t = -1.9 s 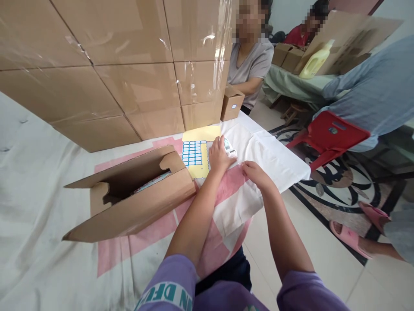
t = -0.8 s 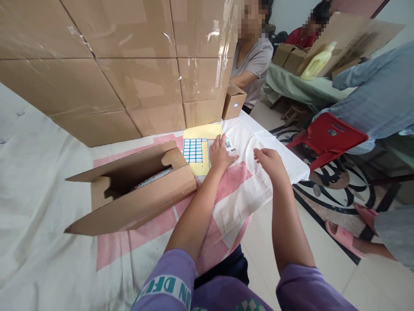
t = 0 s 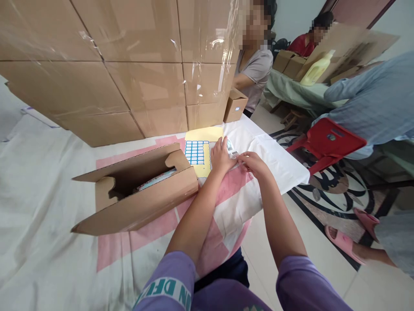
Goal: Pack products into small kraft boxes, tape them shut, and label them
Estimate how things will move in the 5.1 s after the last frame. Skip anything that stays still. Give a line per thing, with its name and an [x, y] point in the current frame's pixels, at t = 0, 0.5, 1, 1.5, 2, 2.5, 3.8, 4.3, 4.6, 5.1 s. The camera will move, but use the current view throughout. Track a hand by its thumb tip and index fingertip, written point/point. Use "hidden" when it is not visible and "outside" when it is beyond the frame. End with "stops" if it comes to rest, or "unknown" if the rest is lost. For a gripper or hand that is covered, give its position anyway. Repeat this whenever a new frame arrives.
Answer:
strip of clear tape: hidden [235, 157] [236, 160] [224, 189] [178, 236] [141, 243] [108, 281] hidden outside [117, 236]
left hand: [236, 157]/[227, 137] [236, 158]/[226, 136] [235, 156]/[227, 135] [220, 188]/[224, 178] [176, 241]/[180, 232] [64, 255]/[87, 241] [34, 301]/[55, 297] unknown
right hand: [234, 157]/[242, 158] [234, 158]/[238, 160] [235, 159]/[240, 163] [228, 192]/[230, 202] [183, 245]/[175, 251] [174, 246]/[170, 235] [144, 282]/[168, 271] [148, 282]/[161, 258] outside [127, 257]/[123, 283]

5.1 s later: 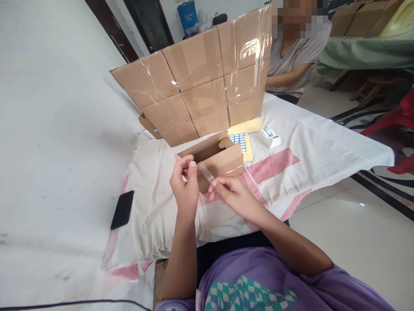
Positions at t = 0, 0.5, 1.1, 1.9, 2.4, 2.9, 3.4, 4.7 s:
strip of clear tape: [206, 174] [211, 150] [199, 132] [193, 140] [204, 149] [196, 137] [193, 134] [201, 150]
left hand: [190, 163]/[190, 158] [198, 160]/[196, 149] [212, 173]/[203, 157] [212, 172]/[202, 156] [212, 172]/[202, 157] [210, 170]/[202, 157] [201, 158]/[203, 155] [200, 151]/[204, 153]
right hand: [211, 183]/[210, 196] [211, 155]/[212, 166] [195, 134]/[202, 145] [197, 146]/[191, 144] [208, 153]/[203, 149] [200, 138]/[193, 134] [196, 134]/[190, 131] [204, 148]/[199, 144]

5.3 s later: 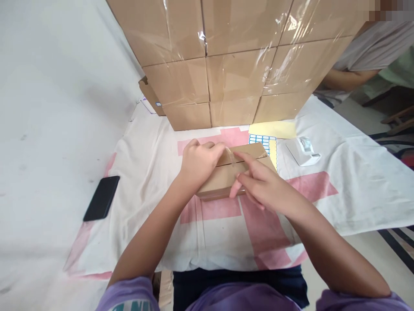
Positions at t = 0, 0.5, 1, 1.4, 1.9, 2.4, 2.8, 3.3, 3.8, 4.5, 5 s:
strip of clear tape: [231, 159] [231, 153] [234, 148] [249, 143] [242, 152] [244, 147] [249, 149] [256, 150] [263, 148] [261, 154] [252, 158]
left hand: [216, 149]/[218, 156] [217, 147]/[225, 150] [216, 150]/[226, 149] [225, 149]/[230, 142] [218, 156]/[231, 146] [234, 157]/[224, 138] [239, 160]/[226, 136] [247, 171]/[238, 138] [249, 171]/[248, 139] [246, 173]/[248, 140] [239, 158]/[235, 142]
right hand: [236, 176]/[234, 152] [247, 150]/[235, 143] [242, 154]/[229, 147] stops

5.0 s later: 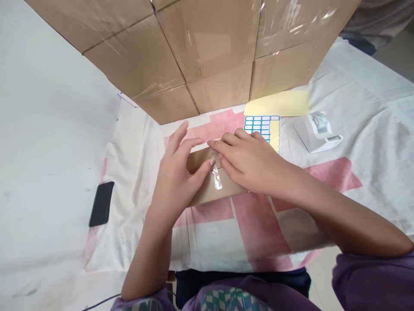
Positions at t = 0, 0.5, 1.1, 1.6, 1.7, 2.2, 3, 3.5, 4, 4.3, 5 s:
small kraft box: [213, 176] [213, 176] [213, 176] [213, 176] [213, 176] [214, 174] [212, 177] [201, 179] [188, 169] stops
strip of clear tape: [216, 175] [215, 172] [215, 173] [214, 173] [214, 174] [214, 175] [190, 163] stops
yellow sheet of blue-edged labels: [263, 134] [263, 134] [263, 134] [263, 134] [263, 134] [263, 134] [263, 134] [263, 134] [264, 141] [302, 169] [298, 208]
left hand: [215, 162]/[208, 141] [210, 150]/[211, 153] [210, 145]/[210, 143] [217, 159]/[214, 164] [217, 163]/[215, 164] [212, 149]/[210, 164] [289, 237]/[298, 221] [264, 207]/[272, 197] [246, 199]/[254, 189] [298, 179]/[307, 162] [298, 154]/[295, 134]
right hand: [221, 155]/[211, 145] [222, 152]/[211, 136] [215, 160]/[211, 137] [210, 176]/[211, 140] [210, 174]/[213, 145] [214, 155]/[220, 151] [278, 125]/[280, 121] [298, 118]/[298, 122] [269, 131]/[269, 129] [285, 134]/[295, 146] [297, 160]/[293, 159]

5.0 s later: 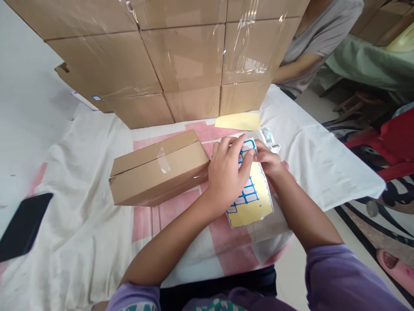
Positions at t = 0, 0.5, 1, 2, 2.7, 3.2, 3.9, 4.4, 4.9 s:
yellow sheet of blue-edged labels: [248, 185] [242, 185] [249, 184] [230, 162] [232, 156] stops
small blue-edged label sticker: hidden [245, 144] [245, 145] [205, 177] [222, 168] [207, 167] [201, 169] stops
left hand: [250, 151]/[248, 137] [241, 153]/[243, 137] [243, 148]/[245, 140] [207, 187]/[210, 179] [198, 185]/[192, 165] [173, 183]/[161, 151] stops
right hand: [250, 156]/[248, 156] [242, 150]/[248, 156] [241, 152]/[240, 156] [233, 144]/[227, 146] [222, 165]/[224, 169] [209, 167]/[210, 168] [203, 172]/[202, 169] [202, 173]/[201, 171] [199, 170]/[201, 170]

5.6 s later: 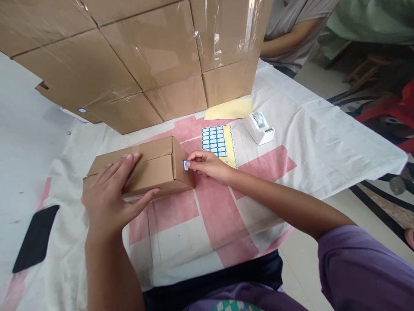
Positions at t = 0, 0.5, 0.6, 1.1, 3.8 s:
small kraft box: [144, 172] [144, 171] [145, 172] [144, 173] [215, 36]
small blue-edged label sticker: [186, 165] [186, 165] [186, 165] [185, 167] [216, 44]
left hand: [157, 185]/[138, 155] [157, 185]/[137, 155] [157, 185]/[137, 156] [157, 185]/[138, 155] [105, 193]/[75, 173]
right hand: [181, 164]/[188, 167] [181, 166]/[188, 168] [181, 166]/[192, 167] [185, 176]/[193, 176] [170, 76]/[164, 59]

